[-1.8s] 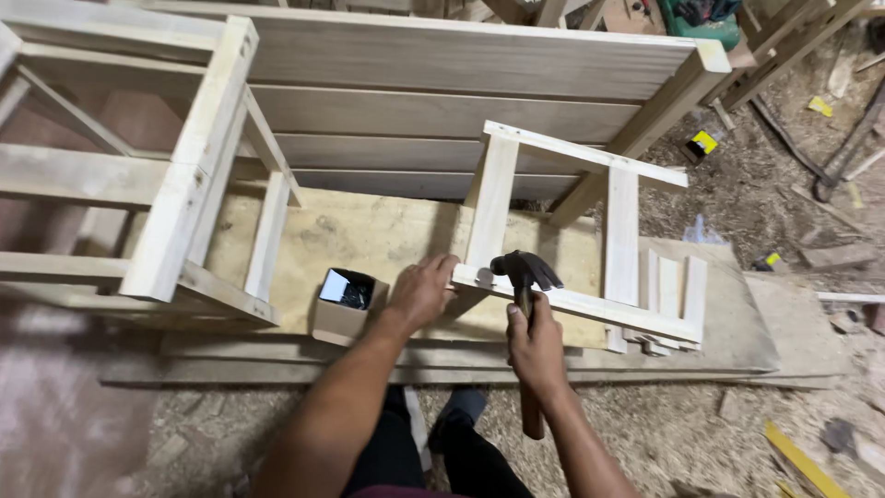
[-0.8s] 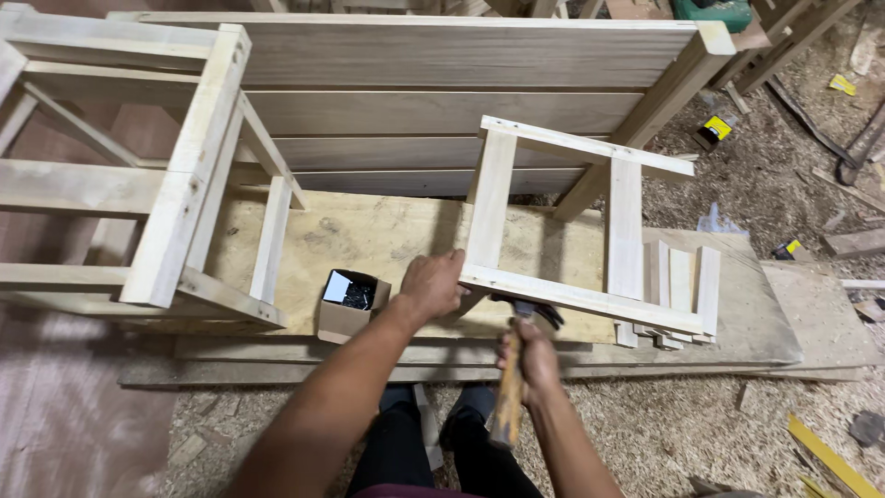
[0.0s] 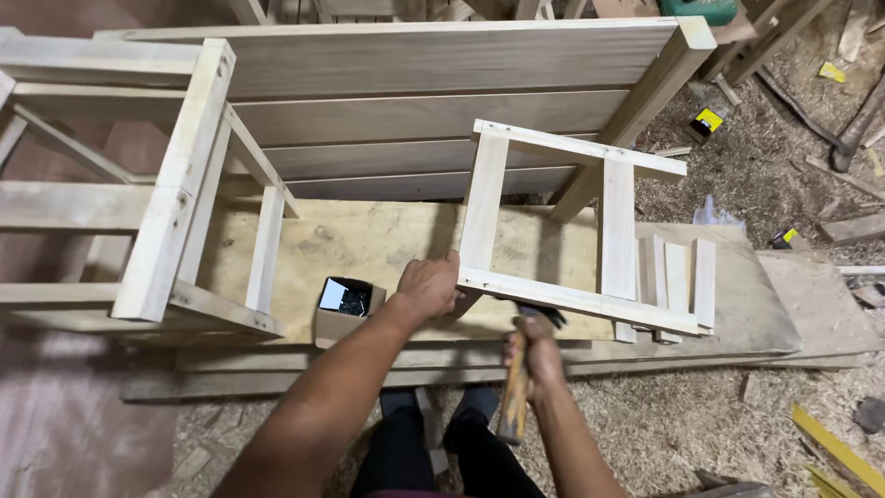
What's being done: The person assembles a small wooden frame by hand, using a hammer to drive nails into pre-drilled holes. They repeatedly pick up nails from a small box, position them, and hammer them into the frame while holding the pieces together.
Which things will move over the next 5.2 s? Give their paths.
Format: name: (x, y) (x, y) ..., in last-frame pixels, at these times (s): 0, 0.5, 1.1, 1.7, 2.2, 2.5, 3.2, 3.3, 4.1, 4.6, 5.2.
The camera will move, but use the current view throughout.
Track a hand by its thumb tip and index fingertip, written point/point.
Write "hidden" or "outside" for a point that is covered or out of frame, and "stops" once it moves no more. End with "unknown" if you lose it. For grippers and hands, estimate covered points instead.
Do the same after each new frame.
claw hammer with wooden handle: (520, 362) (512, 362) (521, 386) (518, 371) (507, 344) (508, 356) (527, 277) (534, 300) (529, 318) (527, 318) (549, 316)
left hand: (452, 294)/(446, 265) (448, 292)/(446, 264) (444, 293)/(445, 267) (446, 284)/(447, 263) (435, 282)/(448, 259) (440, 285)/(449, 261) (438, 283)/(444, 270) (434, 284)/(447, 264) (449, 284)/(449, 253) (484, 291)/(471, 275) (482, 291)/(468, 277)
right hand: (534, 322)/(519, 323) (515, 321)/(507, 330) (519, 349)/(509, 350) (511, 333)/(505, 337) (484, 356)/(478, 346) (493, 345)/(491, 336) (517, 280)/(519, 254) (502, 288)/(503, 249) (513, 297)/(523, 305) (510, 298)/(521, 297) (537, 301)/(532, 304)

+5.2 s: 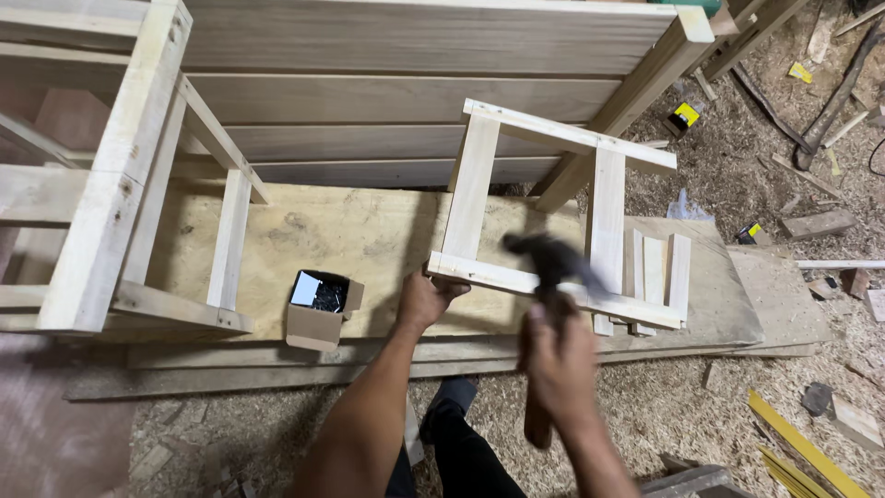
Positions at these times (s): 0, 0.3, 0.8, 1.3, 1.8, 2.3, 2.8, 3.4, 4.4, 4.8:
claw hammer with wooden handle: (546, 325) (556, 345) (522, 335) (504, 367) (556, 314) (528, 311) (499, 321) (501, 306) (504, 292) (548, 304)
left hand: (469, 290)/(454, 274) (469, 291)/(450, 276) (471, 290)/(456, 274) (465, 281)/(449, 268) (461, 272)/(448, 262) (462, 278)/(445, 266) (464, 283)/(445, 269) (466, 284)/(454, 265) (468, 282)/(452, 264) (466, 288)/(454, 270)
right hand: (534, 309)/(527, 310) (539, 339)/(536, 328) (501, 338)/(504, 339) (485, 363)/(491, 358) (520, 308)/(518, 312) (513, 293)/(510, 288) (489, 297)/(494, 301) (482, 289)/(488, 283) (485, 273)/(491, 264) (534, 284)/(538, 277)

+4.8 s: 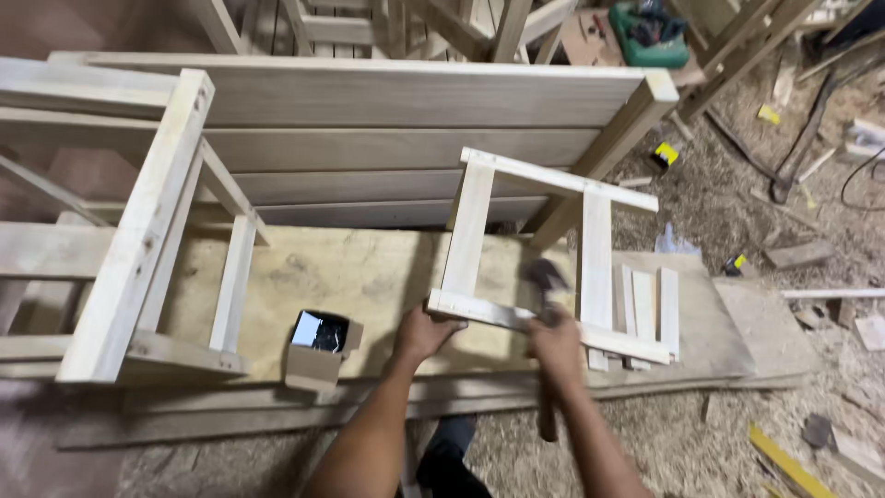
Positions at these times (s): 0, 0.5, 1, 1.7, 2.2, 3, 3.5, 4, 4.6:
claw hammer with wooden handle: (548, 339) (620, 310) (597, 301) (569, 298) (639, 345) (630, 340) (629, 333) (616, 360) (562, 395)
small wooden frame: (536, 255) (532, 251) (519, 255) (479, 257) (474, 244) stops
short pale wooden slat: (669, 310) (669, 310) (669, 310) (669, 310) (669, 310) (654, 286) (647, 288) (620, 294) (538, 347)
left hand: (467, 325)/(454, 307) (468, 250)/(450, 215) (460, 268)/(446, 221) (439, 271)/(412, 229) (609, 290)/(609, 263) (643, 320)/(634, 303) (627, 322)/(614, 307) (615, 335)/(599, 308) (512, 368)/(511, 348)
right hand: (534, 319)/(537, 312) (598, 290)/(620, 292) (578, 280)/(598, 282) (550, 279)/(571, 278) (625, 317)/(647, 318) (619, 330)/(635, 332) (618, 333)/(634, 333) (604, 349)/(621, 348) (544, 382)/(555, 366)

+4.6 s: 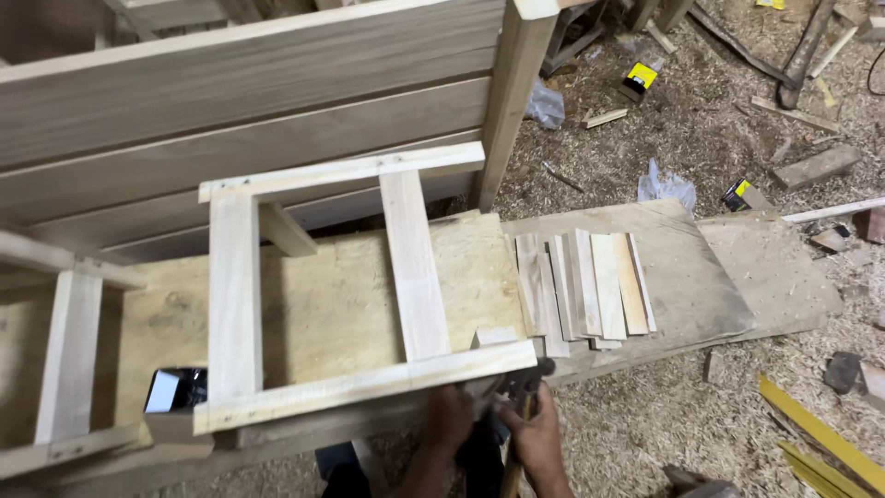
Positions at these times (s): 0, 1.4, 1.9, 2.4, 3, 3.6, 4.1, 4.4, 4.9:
claw hammer with wooden handle: (520, 422) (486, 434) (497, 371) (484, 357) (483, 363) (474, 364) (485, 370) (490, 371) (495, 369)
short pale wooden slat: (489, 362) (440, 378) (439, 376) (436, 380) (443, 383) stops
left hand: (466, 389)/(463, 364) (439, 366)/(438, 367) (437, 354)/(431, 350) (446, 361)/(439, 353) (396, 383)/(393, 370) (273, 398)/(274, 394) (233, 375)/(236, 370) (238, 385)/(237, 378) (236, 377)/(232, 373)
right hand: (496, 408)/(510, 384) (487, 383)/(491, 380) (472, 344)/(480, 333) (446, 343)/(466, 327) (449, 338)/(469, 325) (446, 345)/(459, 342) (470, 351)/(478, 349) (472, 354)/(481, 353) (480, 356)/(483, 353)

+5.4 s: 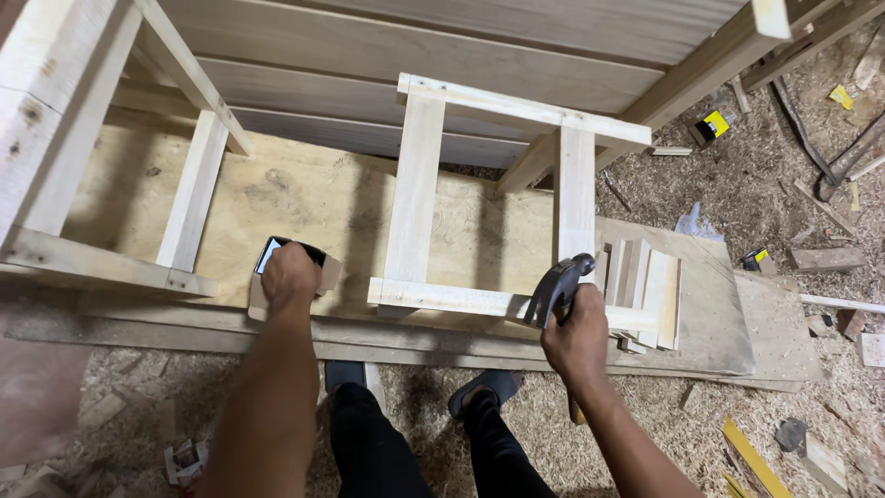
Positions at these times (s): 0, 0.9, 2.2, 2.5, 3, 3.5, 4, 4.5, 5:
claw hammer with wooden handle: (568, 326) (566, 326) (620, 364) (633, 385) (640, 385) (635, 383) (633, 377) (686, 388) (663, 374)
small bunch of nails: hidden (496, 257) (542, 289) (537, 285) (542, 288) (542, 293) stops
left hand: (310, 268)/(302, 265) (481, 251)/(481, 247) (548, 295)/(552, 288) (549, 295)/(553, 288) (547, 293)/(554, 286) (541, 296)/(553, 293) (535, 296)/(552, 294) (549, 299)/(554, 298) (545, 299)/(551, 295)
right hand: (556, 310)/(562, 311) (543, 300)/(546, 285) (602, 343)/(610, 312) (622, 360)/(617, 334) (620, 368)/(632, 332) (615, 364)/(625, 329) (614, 364)/(623, 328) (658, 377)/(670, 331) (634, 375)/(641, 338)

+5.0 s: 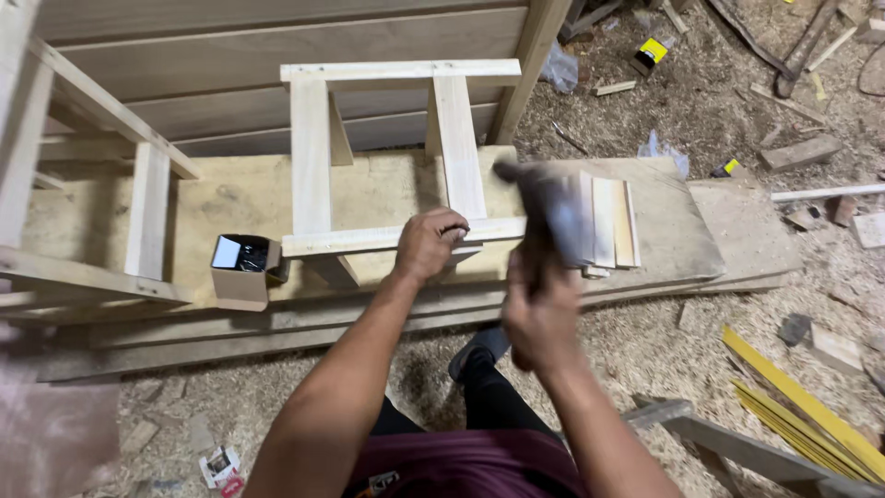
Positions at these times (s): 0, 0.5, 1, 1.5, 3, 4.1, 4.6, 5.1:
claw hammer with wooden handle: (536, 256) (521, 283) (516, 283) (514, 284) (512, 281) (526, 275) (529, 273) (534, 271)
small bunch of nails: (455, 231) (439, 217) (468, 219) (470, 221) (468, 223) (468, 227) stops
left hand: (460, 231)/(464, 226) (443, 212)/(459, 188) (470, 218)/(474, 210) (474, 223)/(477, 215) (470, 225)/(474, 219) (469, 229)/(476, 228) (475, 230)/(479, 228) (468, 242)/(476, 198)

